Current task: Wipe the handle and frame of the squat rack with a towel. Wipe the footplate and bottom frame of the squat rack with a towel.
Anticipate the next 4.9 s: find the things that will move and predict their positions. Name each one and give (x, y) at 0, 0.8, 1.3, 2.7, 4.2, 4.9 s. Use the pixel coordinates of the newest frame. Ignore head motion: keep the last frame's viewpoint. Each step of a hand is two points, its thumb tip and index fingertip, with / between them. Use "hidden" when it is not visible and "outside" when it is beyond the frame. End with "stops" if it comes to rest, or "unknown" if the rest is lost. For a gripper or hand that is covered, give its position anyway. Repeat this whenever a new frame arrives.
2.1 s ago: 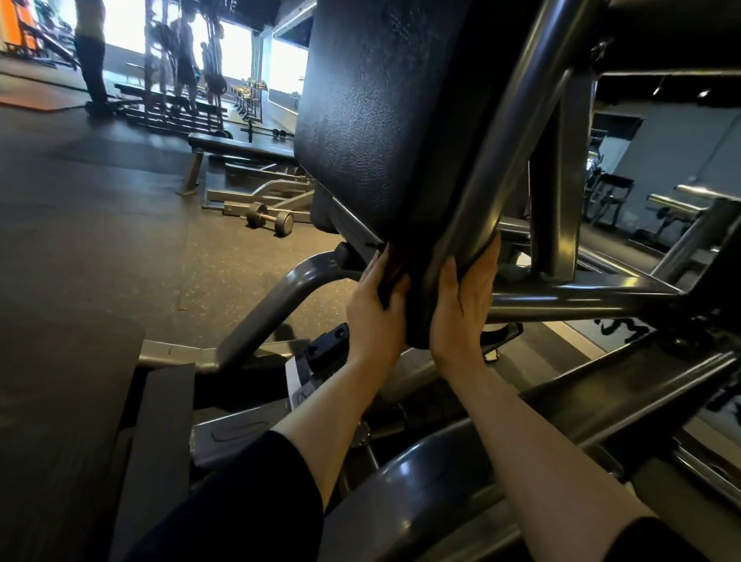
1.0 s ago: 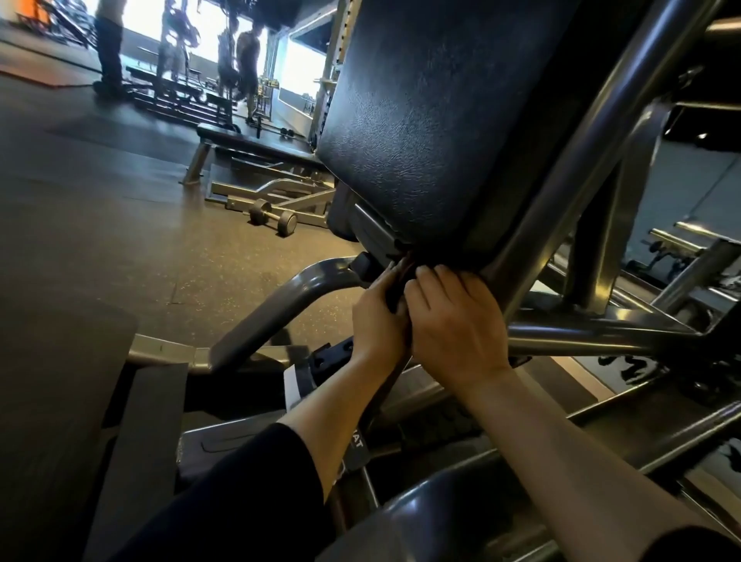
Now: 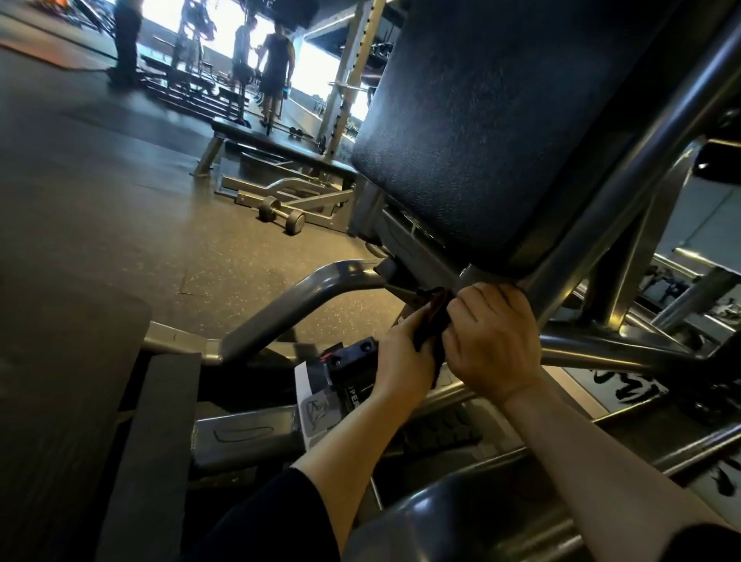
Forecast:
dark red towel: (433, 315) (417, 269) (377, 222) (417, 336) (491, 477) (454, 524)
left hand: (432, 334)/(434, 301) (414, 287)/(415, 254) (374, 241)/(376, 218) (410, 356)/(421, 326) outside/(428, 472) outside/(404, 469)
right hand: (449, 310)/(459, 317) (425, 295)/(447, 248) (432, 292)/(444, 241) (403, 399)/(402, 408) (486, 482)/(492, 447) (425, 542)/(426, 496)

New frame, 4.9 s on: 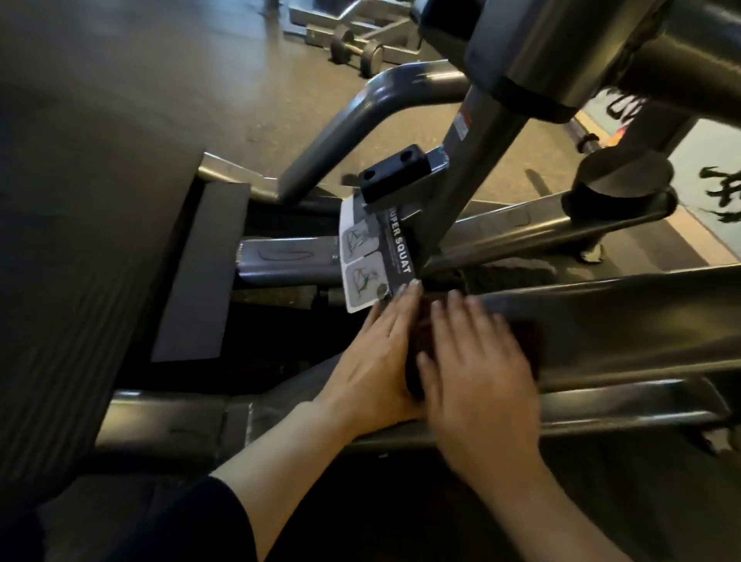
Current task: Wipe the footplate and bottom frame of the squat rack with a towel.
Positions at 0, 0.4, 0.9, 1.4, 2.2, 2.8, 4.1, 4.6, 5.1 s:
dark red towel: (469, 340) (386, 356) (380, 352) (299, 369) (234, 427) (165, 427) (182, 432) (179, 430) (244, 268)
left hand: (442, 392)/(417, 276) (338, 426)/(303, 333) (295, 434)/(292, 350) (232, 466)/(238, 378) (172, 440)/(188, 387) (136, 463)/(111, 365) (132, 472)/(125, 375) (158, 430)/(144, 357) (233, 286)/(221, 259)
right hand: (425, 348)/(441, 310) (358, 378)/(374, 332) (351, 371)/(372, 331) (286, 388)/(298, 353) (223, 453)/(231, 414) (155, 452)/(170, 411) (172, 464)/(182, 420) (189, 467)/(177, 421) (252, 281)/(254, 263)

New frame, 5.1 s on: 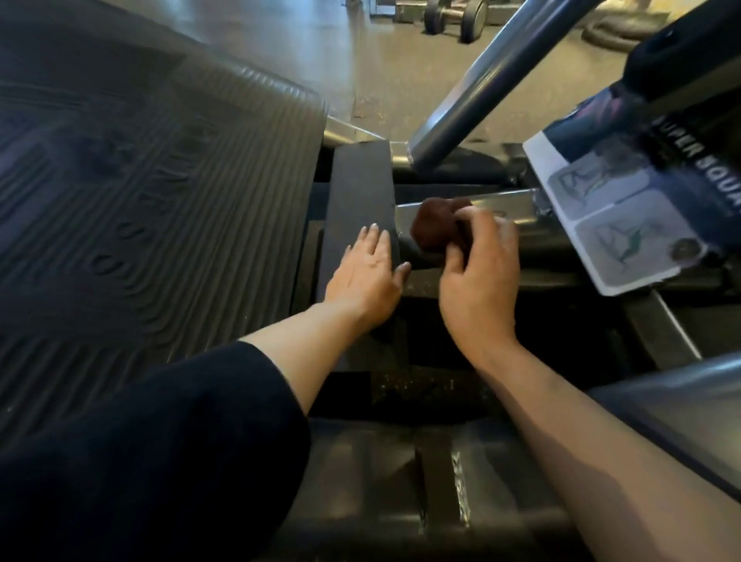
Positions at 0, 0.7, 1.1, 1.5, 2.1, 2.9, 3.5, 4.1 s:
dark red towel: (441, 225) (465, 202) (417, 211) (432, 215) (461, 211) outside outside outside
right hand: (455, 245)/(457, 216) (449, 205)/(463, 179) (394, 217)/(406, 190) (423, 236)/(431, 204) (470, 229)/(469, 198) unknown

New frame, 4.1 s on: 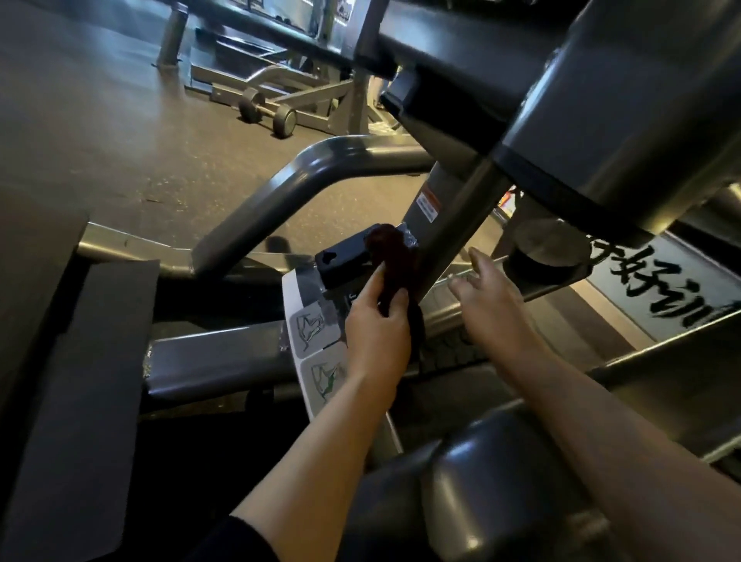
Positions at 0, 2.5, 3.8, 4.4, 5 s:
dark red towel: (391, 257) outside (355, 8) (341, 214) (470, 247)
left hand: (403, 290)/(389, 254) (400, 56)/outside (353, 45)/outside (340, 248)/(335, 205) (390, 296)/(374, 232)
right hand: (448, 270)/(468, 238) (463, 103)/(480, 52) (421, 103)/(470, 14) (322, 235)/(345, 196) (439, 254)/(481, 253)

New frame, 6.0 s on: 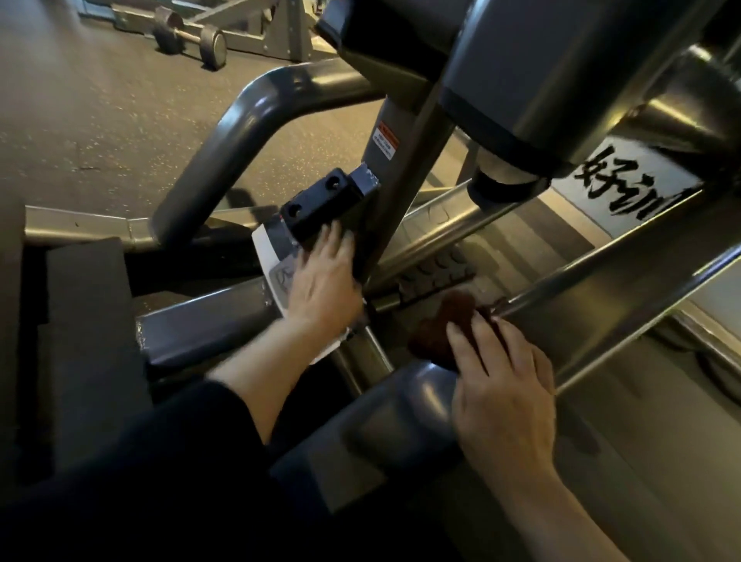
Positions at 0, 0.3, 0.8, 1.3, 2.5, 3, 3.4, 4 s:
dark red towel: (449, 330) (432, 345) (543, 305) (521, 343) (363, 467) (445, 400) (385, 434) (456, 384)
left hand: (358, 277)/(349, 218) (387, 373)/(396, 363) (469, 361)/(438, 329) (515, 398)/(439, 332) outside/(356, 497) (396, 534)/(369, 473) (413, 512)/(394, 459) (467, 441)/(456, 390)
right hand: (460, 369)/(456, 331) (455, 372)/(445, 338) (568, 338)/(555, 301) (549, 378)/(537, 338) (367, 518)/(333, 482) (435, 426)/(438, 398) (393, 458)/(381, 427) (458, 404)/(448, 382)

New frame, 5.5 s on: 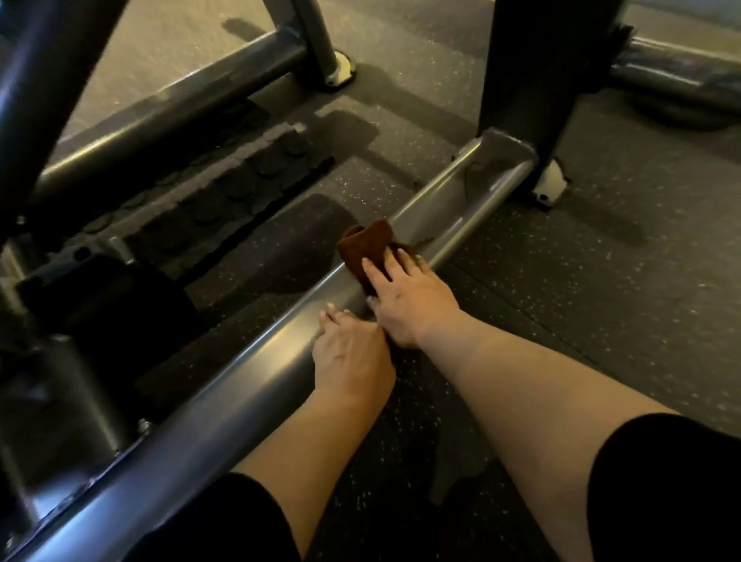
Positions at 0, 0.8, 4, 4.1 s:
dark red towel: (370, 251) (431, 189) outside outside
left hand: (380, 348)/(360, 300) (445, 272)/(418, 212) outside outside
right hand: (365, 290)/(365, 248) (425, 215)/(416, 189) outside outside

